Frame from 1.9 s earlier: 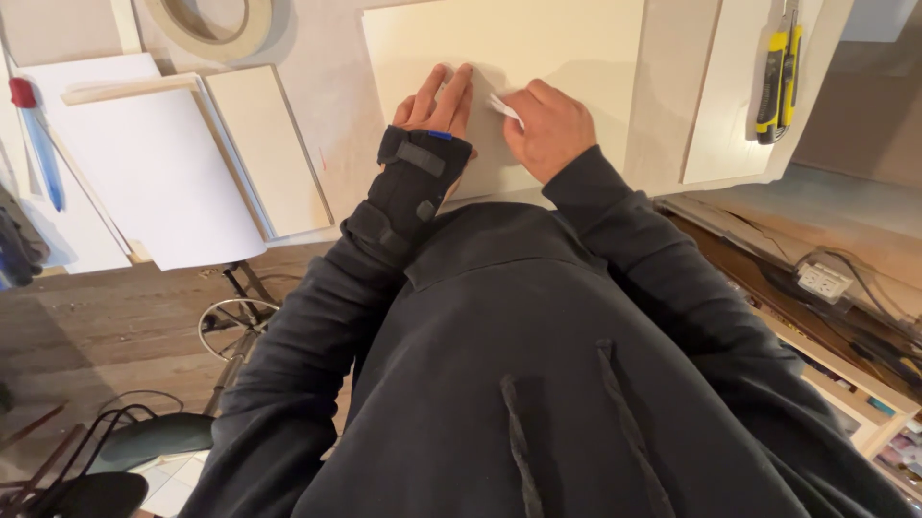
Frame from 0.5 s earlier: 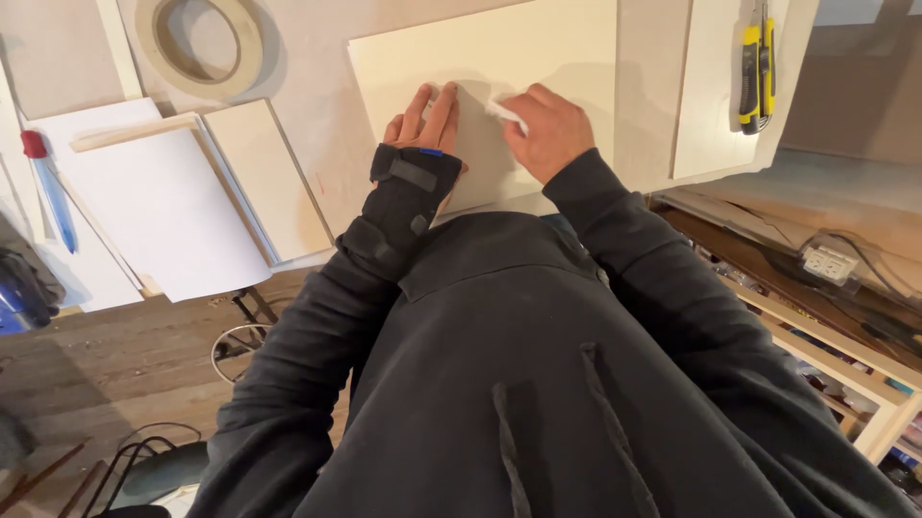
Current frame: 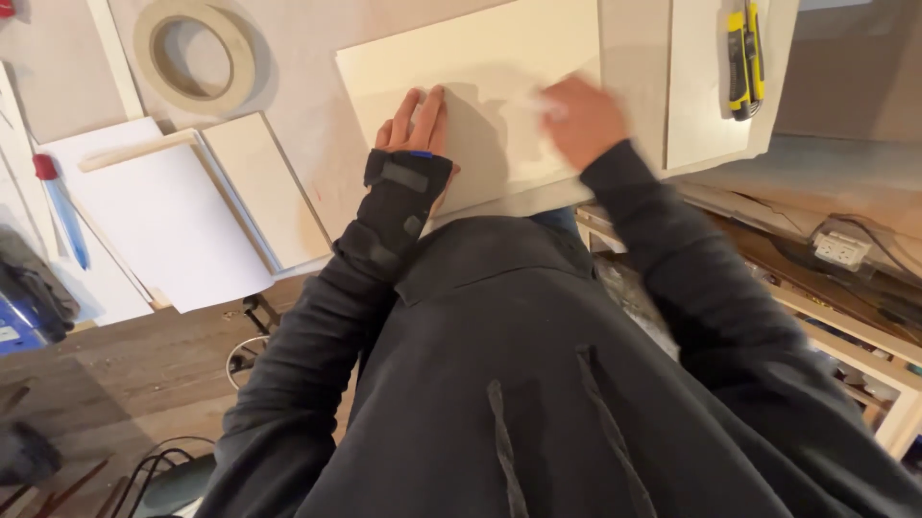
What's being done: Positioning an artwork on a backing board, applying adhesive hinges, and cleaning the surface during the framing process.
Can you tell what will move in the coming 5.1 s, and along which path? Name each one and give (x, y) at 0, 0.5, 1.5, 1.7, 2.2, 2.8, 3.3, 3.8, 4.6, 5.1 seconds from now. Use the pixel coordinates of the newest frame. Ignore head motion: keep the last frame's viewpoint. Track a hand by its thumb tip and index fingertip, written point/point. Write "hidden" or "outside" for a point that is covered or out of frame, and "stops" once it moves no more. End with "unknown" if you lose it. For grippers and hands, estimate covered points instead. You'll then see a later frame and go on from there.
yellow and black utility knife: (745, 60) (745, 60) (556, 139) (544, 169) (558, 166) (551, 135) (546, 111) (538, 102) (532, 104) (527, 105)
left hand: (453, 172)/(441, 100) (458, 168)/(449, 102) (469, 179)/(461, 119) (471, 170)/(458, 131) (472, 197)/(477, 208) (440, 185)/(443, 134) (447, 199)/(444, 129) (452, 224)/(452, 153) stops
right hand: (547, 114)/(541, 96) (775, 24)/outside (549, 166)/(561, 114) (546, 191)/(553, 148) (497, 191)/(494, 168) (497, 111)/(494, 116) (488, 102)/(489, 112) (484, 100)/(487, 105) stops

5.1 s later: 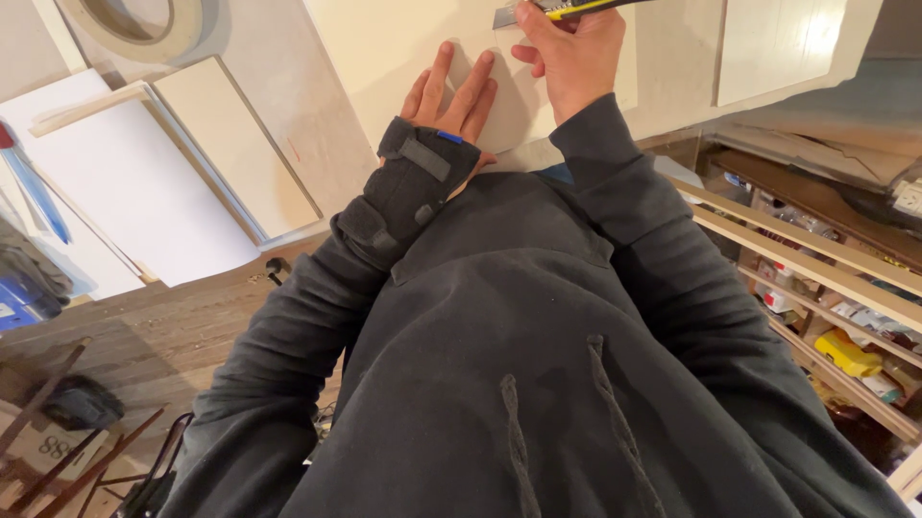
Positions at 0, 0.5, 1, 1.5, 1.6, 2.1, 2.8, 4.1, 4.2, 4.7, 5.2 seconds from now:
yellow and black utility knife: (579, 6) (576, 8) (576, 8) (573, 11) (574, 10) (564, 12) (664, 28) outside outside outside outside
left hand: (488, 168)/(487, 80) (488, 167)/(488, 82) (488, 166)/(488, 81) (491, 143)/(487, 57) (489, 141)/(490, 58) (483, 154)/(482, 79) (477, 53)/(480, 45) (344, 307)/(341, 316) (348, 310)/(345, 316) (373, 276)/(376, 265) (343, 241)/(339, 223)
right hand: (525, 8)/(529, 13) (522, 10)/(527, 13) (527, 8)/(529, 12) (526, 10)/(529, 23) (525, 10)/(529, 23) (518, 20)/(519, 28) (652, 52)/(679, 41) (554, 107)/(551, 53) (557, 111)/(553, 63) (653, 20)/outside outside

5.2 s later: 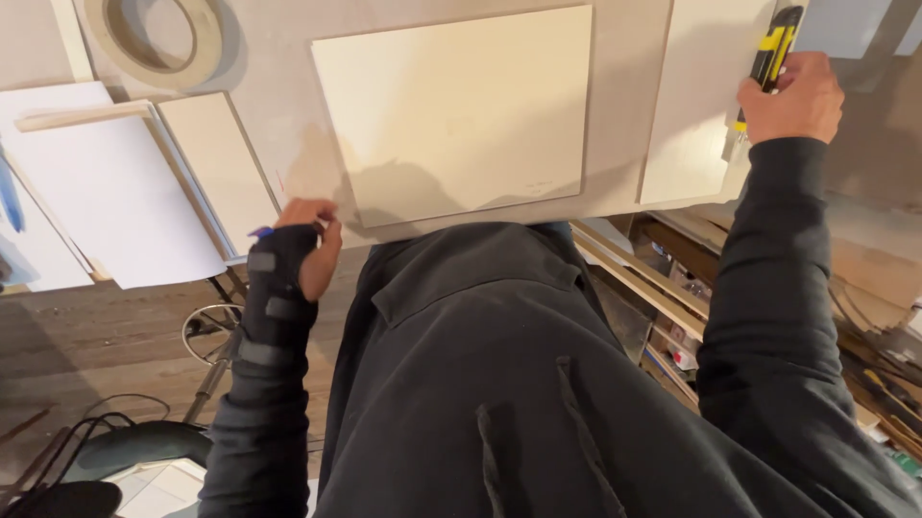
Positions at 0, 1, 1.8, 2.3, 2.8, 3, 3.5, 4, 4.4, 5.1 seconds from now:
colorful art print with cream back: (461, 118) (460, 90) (454, 84) (455, 87) (459, 87) (462, 85) (493, 161) (458, 154) (436, 103) (434, 109)
white backing board: hidden hidden hidden hidden hidden hidden hidden (531, 127) (546, 157) (562, 187)
left hand: (335, 228)/(334, 211) (359, 167)/(336, 116) (342, 148)/(324, 111) (388, 198)/(392, 157) (395, 200)/(394, 159) (398, 197)/(396, 160) (605, 106)/(643, 34) (429, 83)/(452, 86) (278, 122)/(204, 21) (300, 130)/(311, 94)
right hand: (760, 95)/(784, 75) (594, 91)/(595, 75) (589, 82)/(592, 66) unknown

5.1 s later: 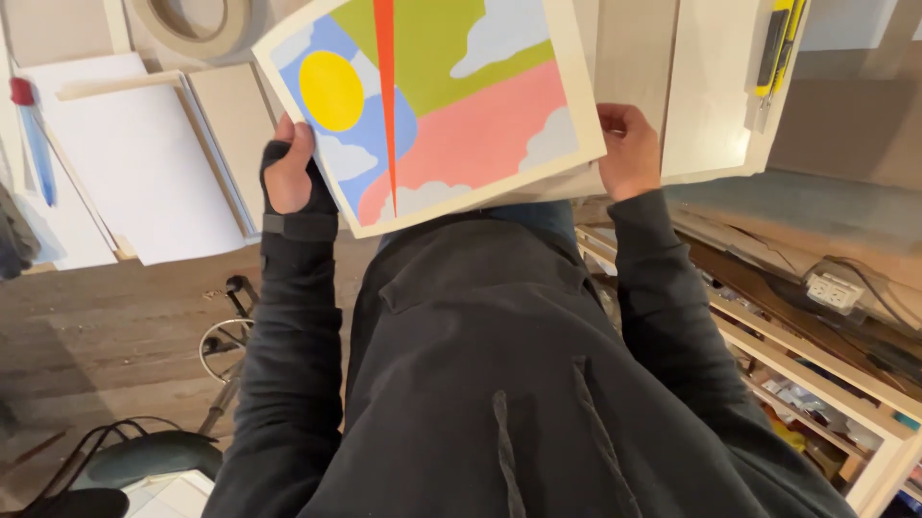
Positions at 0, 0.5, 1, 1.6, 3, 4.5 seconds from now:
colorful art print with cream back: (429, 104) (433, 106) (531, 161) (596, 87) (19, 224) (86, 190)
white backing board: (555, 180) (782, 28) (818, 48) hidden outside outside
left hand: (299, 122)/(311, 89) (302, 125)/(314, 90) (405, 262)/(421, 246) (335, 60)/(341, 16) outside (59, 76)/(67, 0)
right hand: (595, 122)/(602, 111) (907, 74)/(891, 47) (915, 84)/(904, 56) (792, 138)/(797, 124) outside outside

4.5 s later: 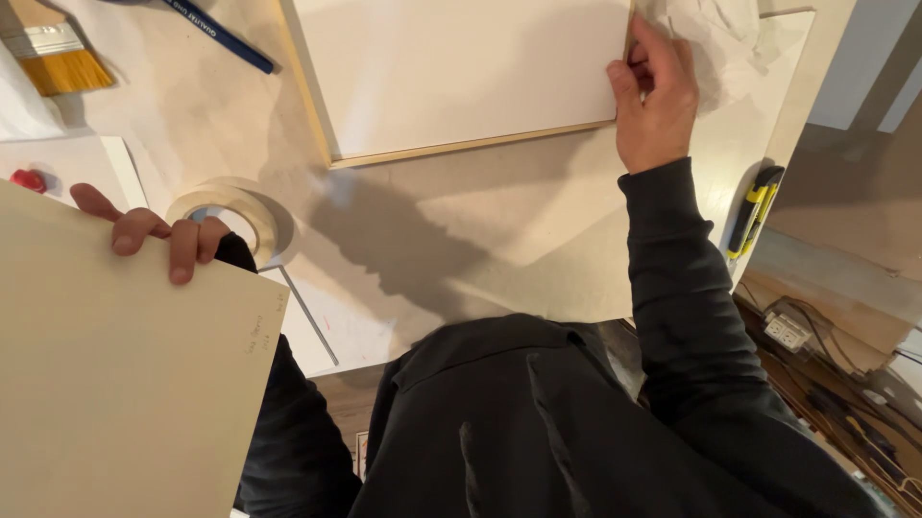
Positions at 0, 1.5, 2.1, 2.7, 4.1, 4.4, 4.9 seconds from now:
colorful art print with cream back: (108, 374) (62, 301) (53, 403) (145, 439) (131, 455) (144, 442) (132, 373)
white backing board: (468, 50) (458, 23) (548, 123) (487, 186) (510, 171) (498, 175) (492, 123)
left hand: (82, 268)/(91, 205) (129, 159)/(170, 93) (69, 286)/(75, 212) (130, 308)/(146, 262) (110, 351)/(126, 267) (127, 342)/(146, 263) (126, 275)/(143, 212)
right hand: (613, 70)/(633, 22) (618, 81)/(618, 57) (711, 178)/(731, 138) (608, 223)/(608, 205) (642, 200)/(652, 169) (613, 200)/(629, 167) (578, 268)/(563, 227)

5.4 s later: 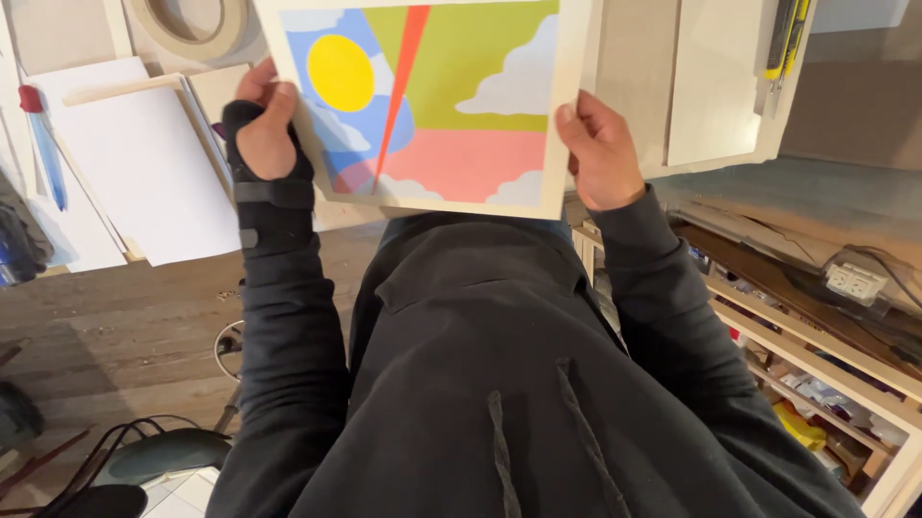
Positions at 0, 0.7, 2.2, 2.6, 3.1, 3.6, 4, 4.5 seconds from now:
colorful art print with cream back: (429, 101) (473, 92) (468, 81) (471, 83) (461, 85) (461, 85) (468, 87) (471, 91)
left hand: (279, 87)/(279, 57) (348, 86)/(338, 52) (339, 94)/(332, 43) (339, 94)/(336, 45) (339, 99)/(334, 53) stops
right hand: (572, 103)/(538, 99) (592, 92)/(603, 59) (591, 82)/(600, 52) (593, 85)/(602, 54) (589, 84)/(596, 58) stops

